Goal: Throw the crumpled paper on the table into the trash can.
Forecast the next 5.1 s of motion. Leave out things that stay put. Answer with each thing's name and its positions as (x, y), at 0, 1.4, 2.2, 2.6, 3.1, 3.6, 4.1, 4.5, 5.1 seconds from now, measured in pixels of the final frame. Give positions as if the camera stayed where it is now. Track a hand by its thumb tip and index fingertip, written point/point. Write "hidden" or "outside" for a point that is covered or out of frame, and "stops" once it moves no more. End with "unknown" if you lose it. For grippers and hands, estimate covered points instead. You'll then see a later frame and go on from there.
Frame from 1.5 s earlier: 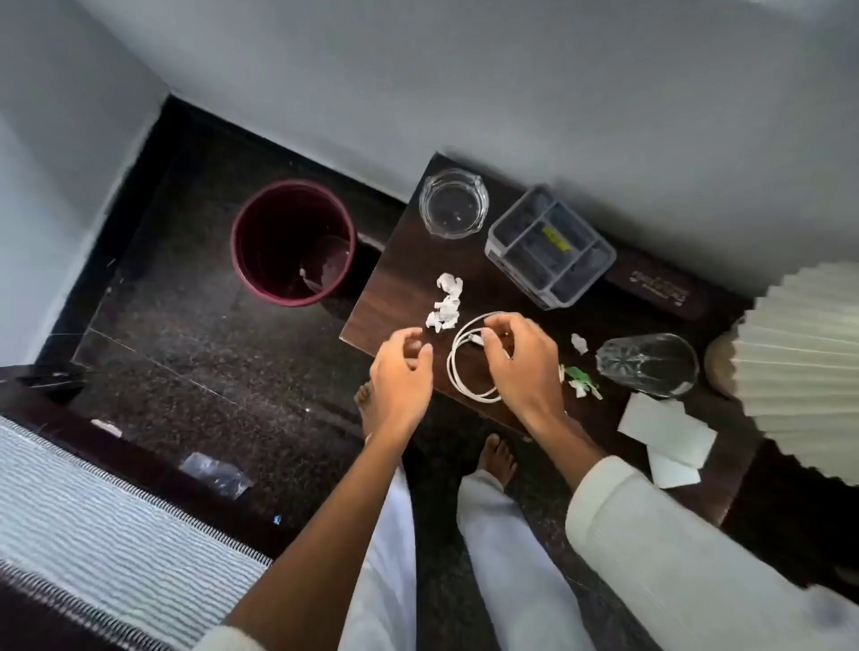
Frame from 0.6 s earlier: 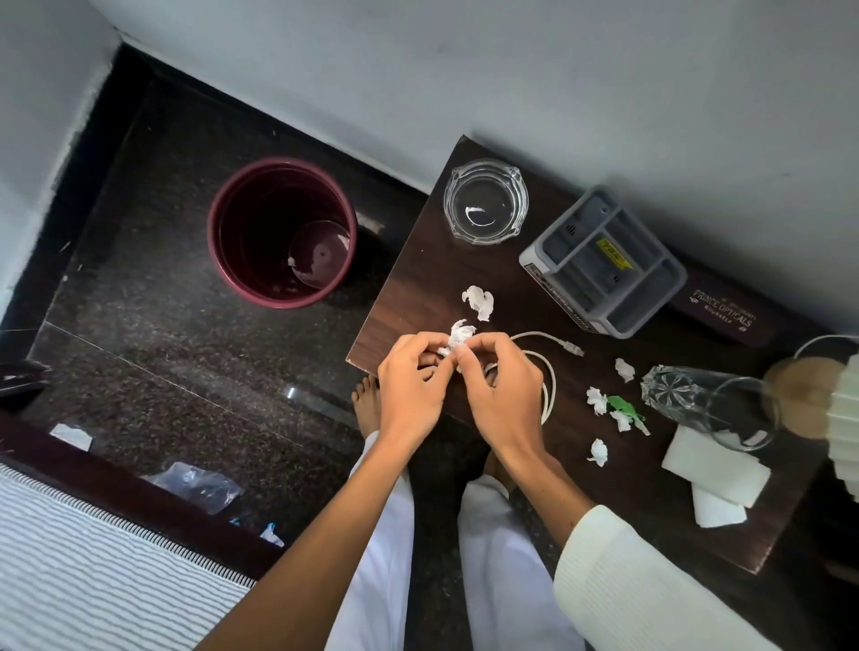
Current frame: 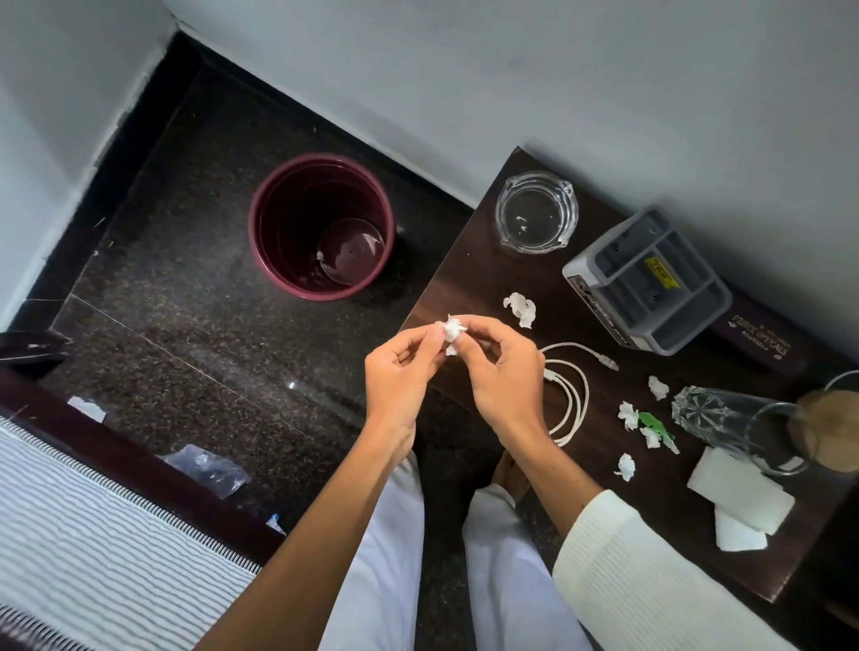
crumpled white paper: (452, 332) (360, 259) (351, 269) stops
crumpled white paper: (521, 309) (521, 309) (521, 309) (521, 309) (511, 311) (476, 307) (411, 276) (367, 259) (352, 257)
left hand: (442, 329)/(447, 326) (307, 253)/(305, 244) (412, 287)/(422, 274) (502, 308)/(506, 279) (514, 307)/(515, 301) (475, 297)/(478, 292) (383, 248)/(396, 239) (326, 236)/(320, 222) (299, 238)/(296, 228)
right hand: (459, 332)/(452, 318) (313, 244)/(328, 221) (434, 285)/(438, 271) (526, 317)/(543, 298) (522, 308)/(518, 300) (479, 300)/(483, 290) (394, 248)/(394, 249) (336, 230)/(330, 211) (317, 235)/(333, 211)

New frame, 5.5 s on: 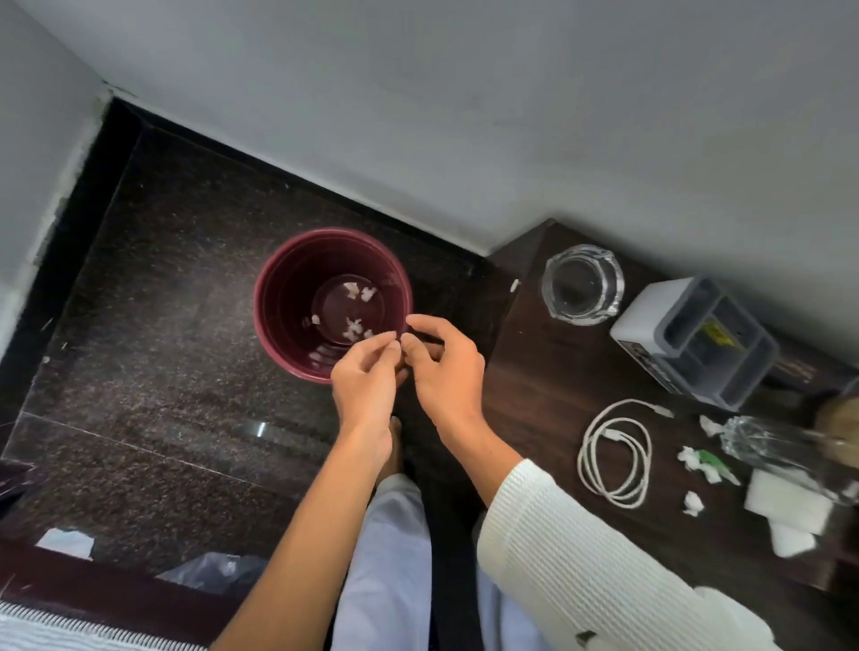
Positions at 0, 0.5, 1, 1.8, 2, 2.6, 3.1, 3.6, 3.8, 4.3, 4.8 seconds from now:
crumpled white paper: (689, 458) (689, 458) (677, 452) (601, 434) (569, 418) (398, 358) (359, 329) hidden hidden hidden hidden
left hand: (394, 347)/(396, 334) (632, 434)/(643, 429) (691, 460)/(685, 447) (662, 460)/(662, 450) (619, 446)/(617, 436) (408, 378)/(408, 368) (343, 356)/(344, 346) (640, 447)/(650, 441) (720, 485)/(727, 478) (703, 473)/(696, 445) (714, 465)/(714, 451)
right hand: (411, 335)/(409, 314) (641, 438)/(639, 423) (700, 466)/(712, 445) (674, 464)/(667, 454) (630, 449)/(630, 440) (422, 372)/(413, 361) (369, 345)/(368, 323) (664, 449)/(672, 438) (736, 492)/(753, 483) (710, 483)/(724, 456) (725, 477)/(720, 465)

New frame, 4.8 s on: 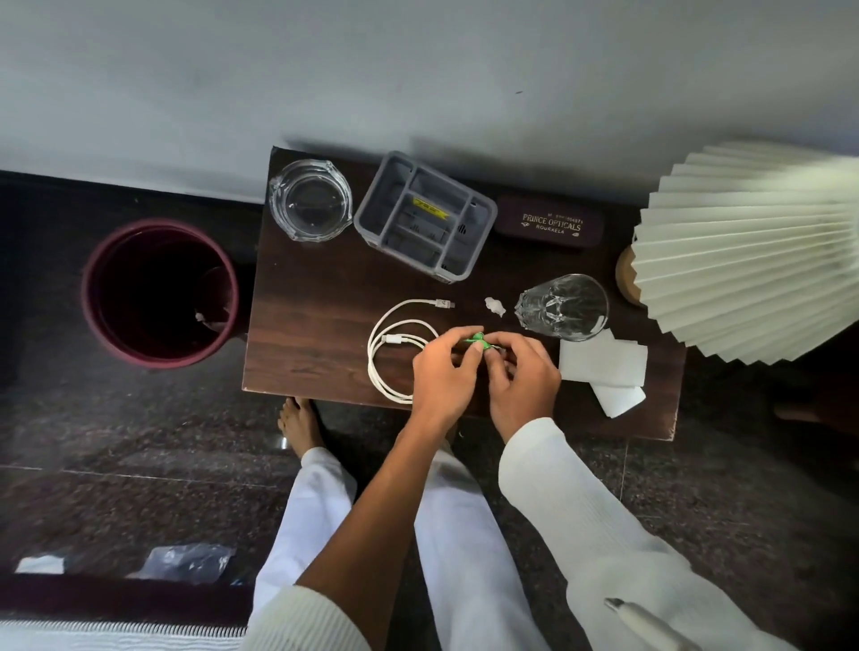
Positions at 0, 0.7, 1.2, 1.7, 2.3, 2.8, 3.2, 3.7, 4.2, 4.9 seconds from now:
green and white crumpled scraps: (481, 342) (338, 315) (258, 317) (221, 308) (237, 316) (213, 313) stops
crumpled white paper: (500, 386) (500, 386) (500, 386) (500, 386) (500, 386) (500, 386) (500, 386) (502, 385) (483, 369) hidden
left hand: (478, 341)/(484, 329) (310, 328)/(311, 319) (192, 328)/(181, 319) (130, 322)/(122, 312) (141, 336)/(138, 326) (136, 333)/(132, 325) (259, 372)/(269, 365) (462, 392)/(469, 390) (460, 378)/(468, 372) (284, 353)/(282, 342)
right hand: (494, 350)/(489, 340) (304, 322)/(309, 319) (188, 312)/(171, 307) (118, 304)/(116, 295) (123, 324)/(126, 295) (144, 327)/(141, 306) (310, 342)/(303, 331) (499, 395)/(508, 381) (477, 372)/(477, 363) (285, 342)/(274, 343)

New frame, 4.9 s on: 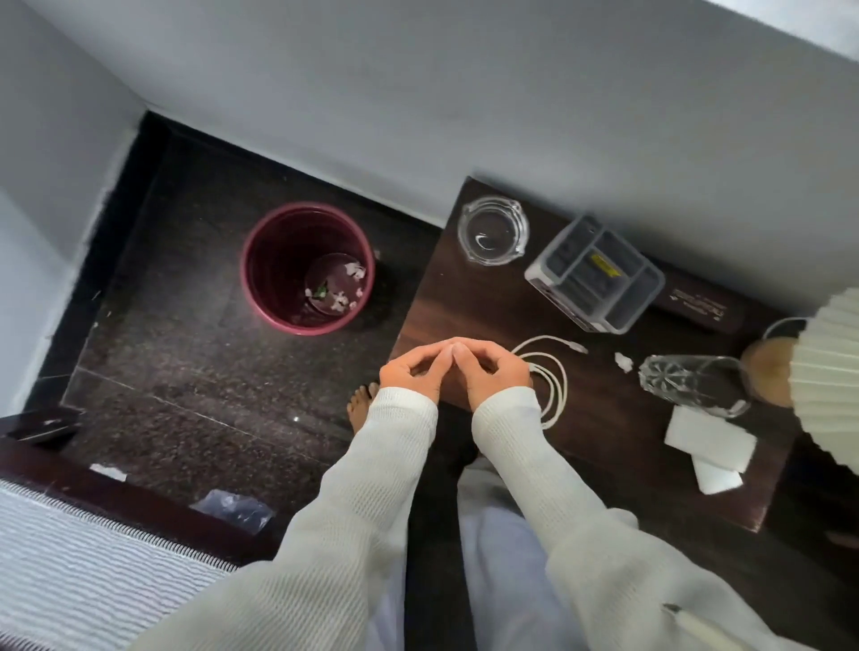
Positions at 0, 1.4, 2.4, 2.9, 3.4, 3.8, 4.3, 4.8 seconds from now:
crumpled white paper: (623, 362) (623, 362) (623, 362) (600, 367) (586, 365) (578, 375) (473, 345) (368, 312)
left hand: (449, 355)/(453, 346) (295, 303)/(294, 293) (583, 379)/(593, 371) (592, 378)/(597, 369) (582, 378)/(594, 369) (568, 369)/(583, 359) (467, 340)/(472, 336) (353, 318)/(350, 302)
right hand: (458, 347)/(451, 345) (306, 291)/(311, 279) (618, 389)/(637, 364) (600, 392)/(607, 368) (590, 385)/(599, 358) (583, 376)/(587, 369) (473, 354)/(471, 338) (350, 307)/(346, 299)

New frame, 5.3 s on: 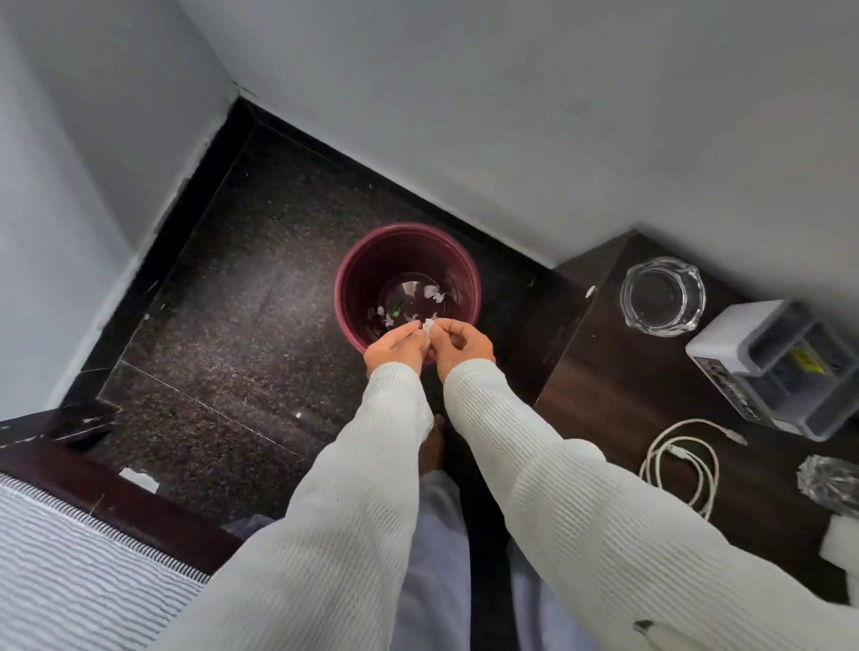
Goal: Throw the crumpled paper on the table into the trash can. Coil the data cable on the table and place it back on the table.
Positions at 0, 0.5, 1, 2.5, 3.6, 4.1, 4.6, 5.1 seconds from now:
left hand: (424, 336)/(420, 325) (431, 330)/(433, 321) (698, 447)/(719, 458) (702, 451)/(704, 454) (826, 419)/outside (834, 411)/outside outside (676, 433)/(668, 420)
right hand: (435, 329)/(435, 321) (464, 325)/(454, 317) (724, 467)/(715, 457) (784, 501)/(778, 484) (801, 526)/(801, 514) (800, 551)/(799, 540) (800, 536)/(812, 530) (732, 459)/(748, 440)

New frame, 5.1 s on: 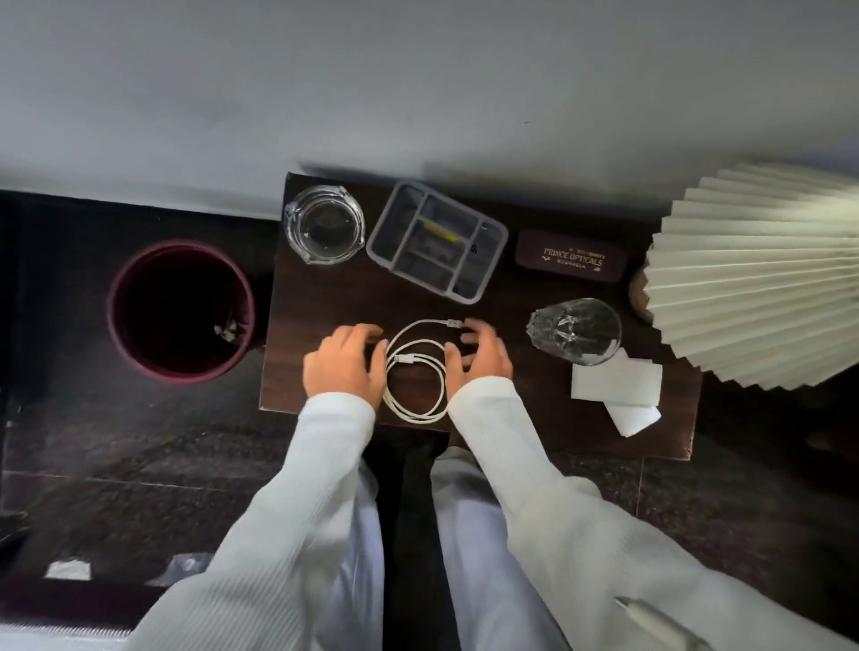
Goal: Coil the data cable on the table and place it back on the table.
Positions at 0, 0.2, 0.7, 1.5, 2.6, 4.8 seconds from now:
white data cable: (416, 375) (425, 375) (412, 377) (394, 391) outside hidden
left hand: (383, 344)/(379, 334) (407, 332)/(402, 318) (359, 351)/(371, 358) (325, 454)/(342, 440) unknown
right hand: (451, 345)/(465, 322) (452, 336)/(463, 315) (418, 356)/(429, 356) (381, 421)/(375, 381) unknown

